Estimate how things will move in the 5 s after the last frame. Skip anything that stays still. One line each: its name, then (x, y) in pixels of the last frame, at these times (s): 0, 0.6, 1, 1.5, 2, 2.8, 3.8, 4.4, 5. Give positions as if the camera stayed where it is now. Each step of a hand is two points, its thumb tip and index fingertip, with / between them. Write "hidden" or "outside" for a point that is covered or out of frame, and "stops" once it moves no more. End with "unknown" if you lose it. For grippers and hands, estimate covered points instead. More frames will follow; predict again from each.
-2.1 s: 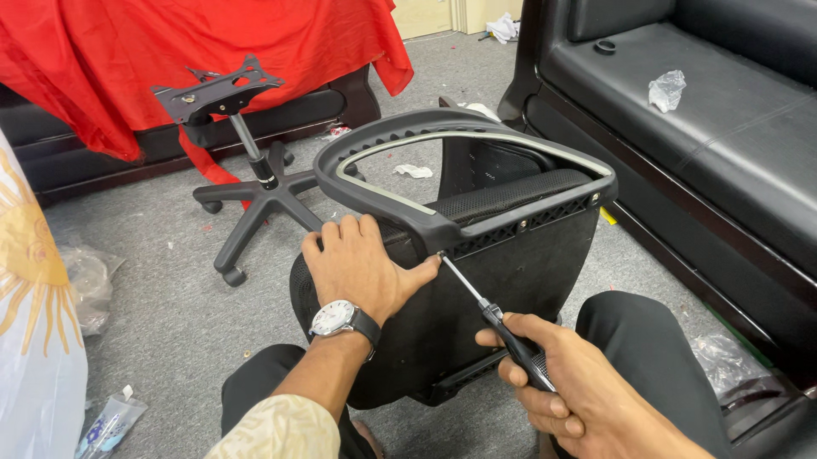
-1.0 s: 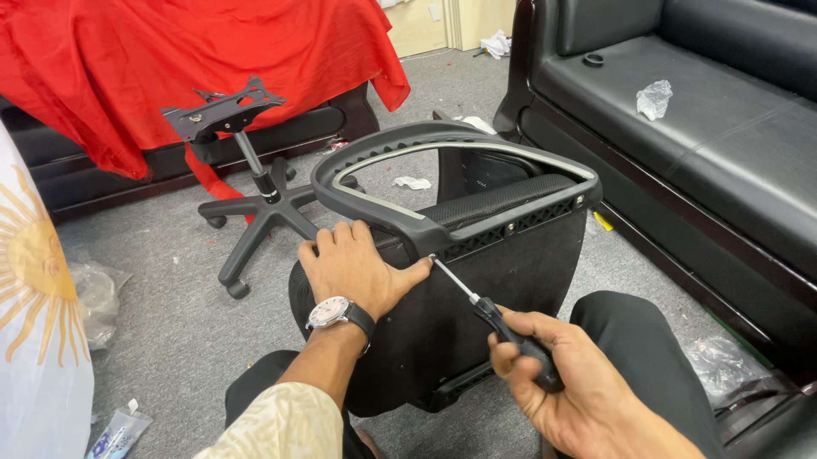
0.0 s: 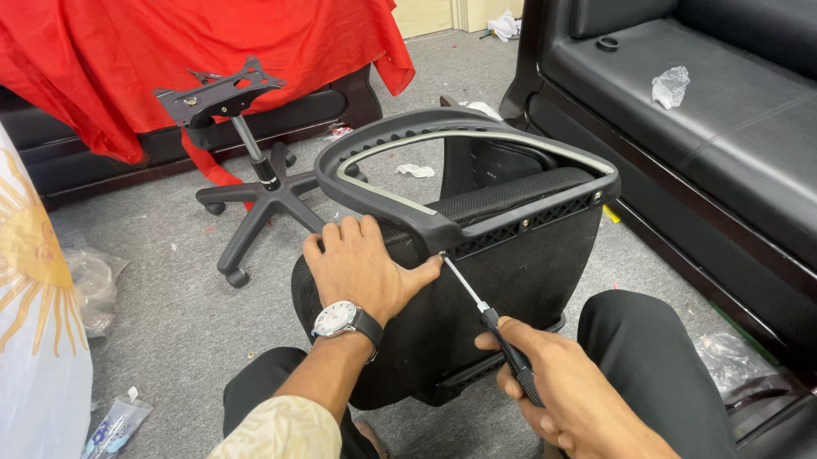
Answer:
black-handled screwdriver: (498, 328) (499, 318) (506, 328) (500, 326) (505, 322) (505, 323) (506, 325) (504, 310) (513, 316)
right hand: (511, 325)/(493, 356) (502, 325)/(514, 324) (529, 337)/(507, 332) (512, 321)/(484, 346) (516, 313)/(505, 352) (536, 323)/(514, 348) (527, 317)/(497, 346) (509, 324)/(520, 313) (538, 322)/(517, 320)

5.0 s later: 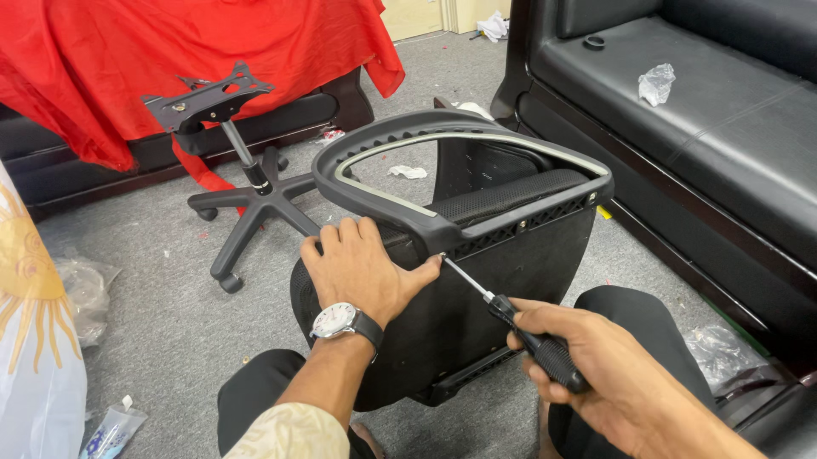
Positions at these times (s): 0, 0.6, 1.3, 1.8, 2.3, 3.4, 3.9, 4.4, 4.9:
right hand: (536, 322)/(515, 320) (526, 319)/(494, 332) (510, 334)/(526, 334) (519, 319)/(503, 336) (527, 329)/(494, 340) (507, 327)/(519, 303) (540, 314)/(512, 308) (528, 323)/(496, 334) (511, 313)/(499, 337)

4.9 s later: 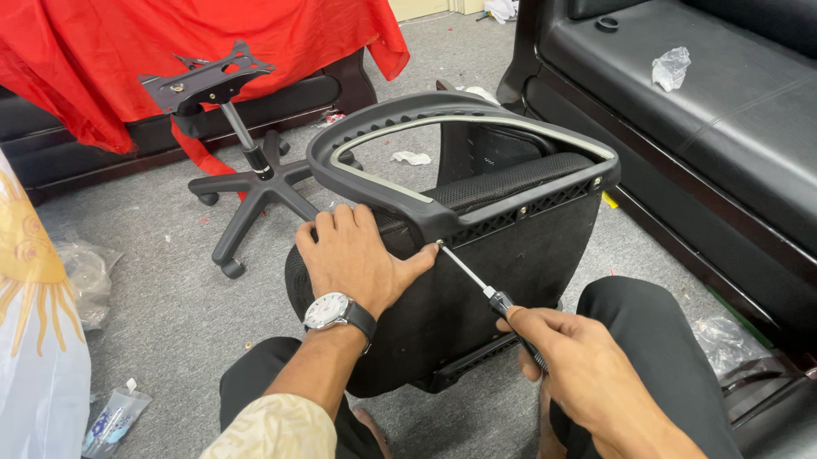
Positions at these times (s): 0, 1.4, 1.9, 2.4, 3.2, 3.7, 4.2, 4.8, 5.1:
right hand: (512, 305)/(500, 330) (535, 301)/(487, 316) (521, 318)/(499, 344) (505, 326)/(520, 297) (513, 305)/(501, 345) (512, 312)/(501, 319) (504, 321)/(512, 288) (531, 317)/(507, 338) (532, 323)/(491, 334)

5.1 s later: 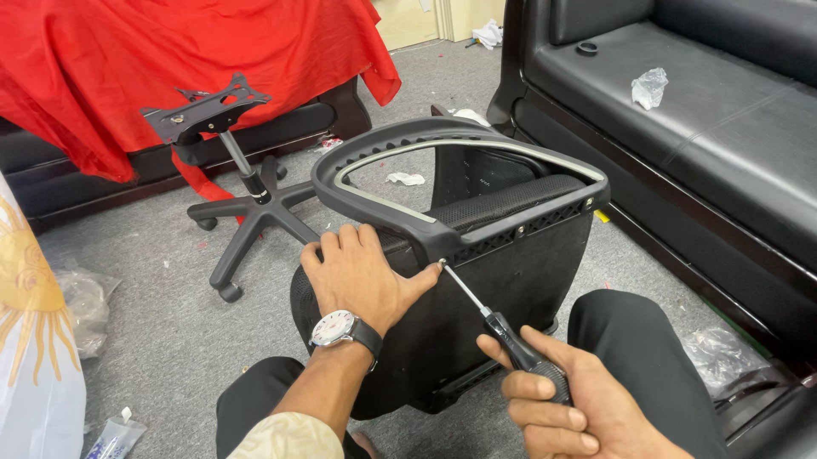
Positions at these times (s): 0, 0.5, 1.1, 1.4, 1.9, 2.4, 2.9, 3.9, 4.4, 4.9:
black-handled screwdriver: (502, 331) (499, 324) (501, 310) (504, 314) (507, 326) (508, 319) (508, 309) (499, 332) (500, 324) (496, 311)
right hand: (529, 335)/(489, 346) (506, 324)/(503, 345) (516, 339)/(521, 306) (527, 328)/(529, 317) (536, 309)/(492, 339) (537, 321)/(512, 351) (509, 327)/(525, 297) (524, 338)/(486, 353) (523, 323)/(503, 361) (496, 328)/(518, 307)

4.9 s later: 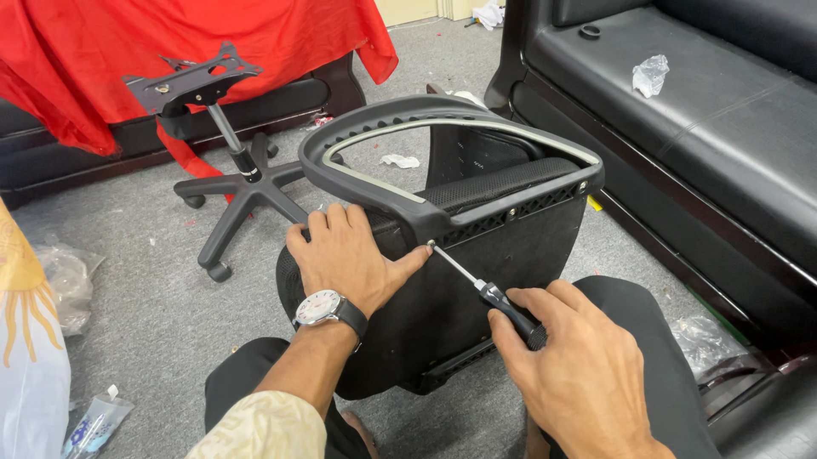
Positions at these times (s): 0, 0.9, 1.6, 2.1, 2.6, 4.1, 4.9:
black-handled screwdriver: (492, 295) (489, 316) (495, 300) (495, 298) (497, 318) (505, 296) (496, 309)
left hand: (428, 253)/(352, 221) (429, 253)/(353, 222) (427, 253)/(352, 221) (428, 253)/(352, 223) (433, 256)/(354, 223) (438, 259)/(447, 184) (428, 254)/(439, 196)
right hand: (492, 311)/(514, 291) (523, 319)/(482, 329) (508, 324)/(518, 310) (511, 331)/(520, 315) (518, 301)/(479, 328) (510, 317)/(524, 296) (531, 317)/(495, 332)

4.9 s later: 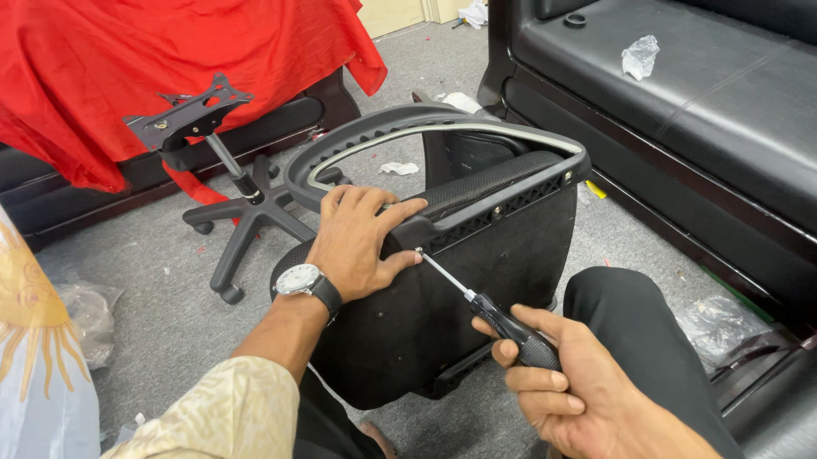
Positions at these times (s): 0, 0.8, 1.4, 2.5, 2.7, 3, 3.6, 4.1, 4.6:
small silver screw: (419, 250) (423, 253) (424, 249) (429, 250) (426, 251) (424, 250) (437, 251) (425, 245) (427, 247)
left hand: (415, 260)/(420, 203) (412, 267)/(386, 246) (444, 254)/(453, 264) (448, 251)/(451, 260) (443, 258)/(447, 258) (433, 256)/(441, 258) (432, 252)/(354, 224) (419, 244)/(357, 230) (421, 246)/(360, 237)
right hand: (520, 313)/(486, 331) (495, 335)/(499, 302) (488, 336)/(487, 292) (497, 336)/(506, 294) (491, 346)/(501, 312) (505, 326)/(465, 348) (495, 319)/(485, 340) (507, 321)/(471, 346) (511, 318)/(474, 338)

